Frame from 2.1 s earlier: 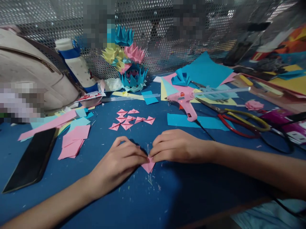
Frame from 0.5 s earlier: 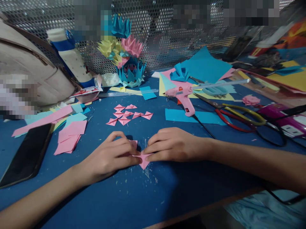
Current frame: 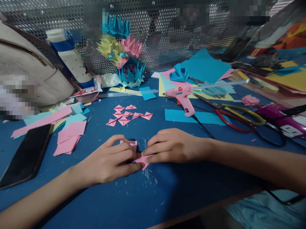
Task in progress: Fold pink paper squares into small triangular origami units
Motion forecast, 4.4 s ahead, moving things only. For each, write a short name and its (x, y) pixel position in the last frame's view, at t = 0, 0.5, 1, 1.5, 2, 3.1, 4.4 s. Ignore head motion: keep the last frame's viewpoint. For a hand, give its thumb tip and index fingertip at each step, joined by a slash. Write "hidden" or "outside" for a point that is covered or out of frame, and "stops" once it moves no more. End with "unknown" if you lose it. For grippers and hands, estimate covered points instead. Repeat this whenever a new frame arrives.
small pink origami paper: (143, 160) (143, 161) (142, 163) (144, 160) (144, 152) (146, 158) (146, 159)
left hand: (137, 164)/(141, 165) (138, 180)/(146, 170) (138, 193)/(146, 172) (138, 179)/(147, 167) (142, 153)/(139, 153) (138, 152)/(142, 156) (137, 183)/(148, 167)
right hand: (157, 158)/(146, 162) (154, 164)/(146, 161) (142, 166)/(131, 155) (159, 162)/(156, 159) (147, 154)/(148, 151) (151, 152)/(147, 153) (151, 161)/(144, 156)

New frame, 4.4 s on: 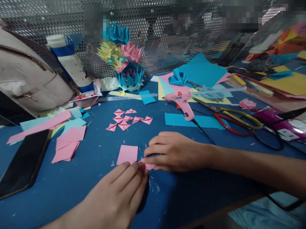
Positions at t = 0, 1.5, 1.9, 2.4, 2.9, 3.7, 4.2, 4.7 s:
left hand: (139, 193)/(150, 174) (137, 154)/(139, 159) (138, 159)/(143, 163) (135, 171)/(144, 166) (138, 174)/(147, 167) (131, 184)/(141, 168) (142, 161)/(139, 161) (138, 154)/(138, 156)
right hand: (153, 168)/(145, 162) (152, 159)/(161, 161) (153, 160)/(146, 161) (155, 163)/(147, 165) (156, 164)/(147, 165) (167, 160)/(160, 163) (147, 164)/(150, 157) (151, 159)/(158, 161)

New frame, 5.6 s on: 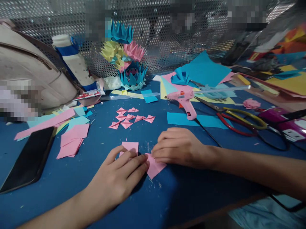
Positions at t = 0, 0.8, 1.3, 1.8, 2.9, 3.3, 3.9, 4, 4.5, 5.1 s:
small pink origami paper: (154, 165) (154, 165) (154, 166) (155, 166) (156, 166) (158, 174) (162, 172) (161, 170) (160, 167) (161, 167)
left hand: (142, 172)/(150, 163) (141, 170)/(151, 162) (142, 169)/(152, 161) (141, 168)/(153, 161) (138, 165)/(154, 163) (147, 181)/(148, 175) (164, 194)/(160, 177) (162, 191)/(159, 173) (158, 189)/(158, 170) (155, 186)/(159, 165)
right hand: (157, 158)/(154, 157) (159, 156)/(154, 158) (156, 159)/(153, 159) (163, 160)/(166, 161) (154, 160)/(156, 156) (152, 163)/(154, 160) (152, 162)/(152, 163) (152, 161)/(150, 161) (158, 155)/(157, 152) (158, 157)/(158, 156)

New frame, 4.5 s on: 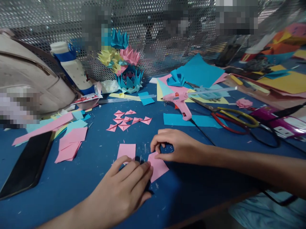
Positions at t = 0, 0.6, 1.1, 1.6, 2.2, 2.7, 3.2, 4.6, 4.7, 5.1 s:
small pink origami paper: (157, 167) (157, 167) (157, 167) (157, 167) (157, 167) (157, 168) (156, 170) (157, 159) stops
left hand: (154, 189)/(155, 170) (152, 186)/(155, 165) (149, 184)/(153, 167) (149, 184)/(153, 167) (147, 182)/(155, 164) (147, 173)/(158, 168) (152, 162)/(151, 161) (148, 174)/(155, 161) (148, 174)/(155, 161) (148, 176)/(155, 162)
right hand: (155, 155)/(153, 153) (154, 158)/(154, 156) (158, 163)/(156, 164) (161, 163)/(156, 163) (157, 164)/(153, 160) (165, 163)/(176, 162) (157, 142)/(161, 149) (159, 156)/(155, 157) stops

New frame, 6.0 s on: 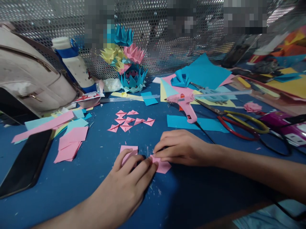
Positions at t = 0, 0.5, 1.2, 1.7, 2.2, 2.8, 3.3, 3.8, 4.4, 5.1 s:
left hand: (148, 181)/(159, 163) (145, 179)/(158, 163) (143, 179)/(160, 169) (146, 182)/(162, 170) stops
right hand: (162, 160)/(156, 161) (158, 159)/(151, 158) (159, 162)/(161, 156) (159, 158)/(170, 156) (162, 160)/(168, 161) (163, 158)/(166, 161) (161, 161)/(165, 161) (161, 167)/(166, 159) (160, 163)/(166, 160) (161, 156)/(168, 158)

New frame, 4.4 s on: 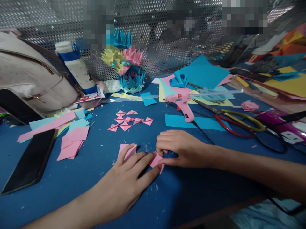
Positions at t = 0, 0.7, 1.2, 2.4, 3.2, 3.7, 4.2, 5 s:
left hand: (146, 180)/(161, 166) (145, 182)/(161, 166) (144, 181)/(161, 166) (146, 180)/(161, 166) (148, 182)/(161, 171) (147, 182)/(162, 170) (151, 183)/(163, 166) (153, 183)/(162, 163)
right hand: (158, 161)/(163, 157) (158, 153)/(165, 155) (158, 157)/(163, 158) (159, 161)/(162, 160) (159, 159)/(161, 158) (159, 161)/(161, 159) (158, 160)/(161, 158) (173, 157)/(164, 156)

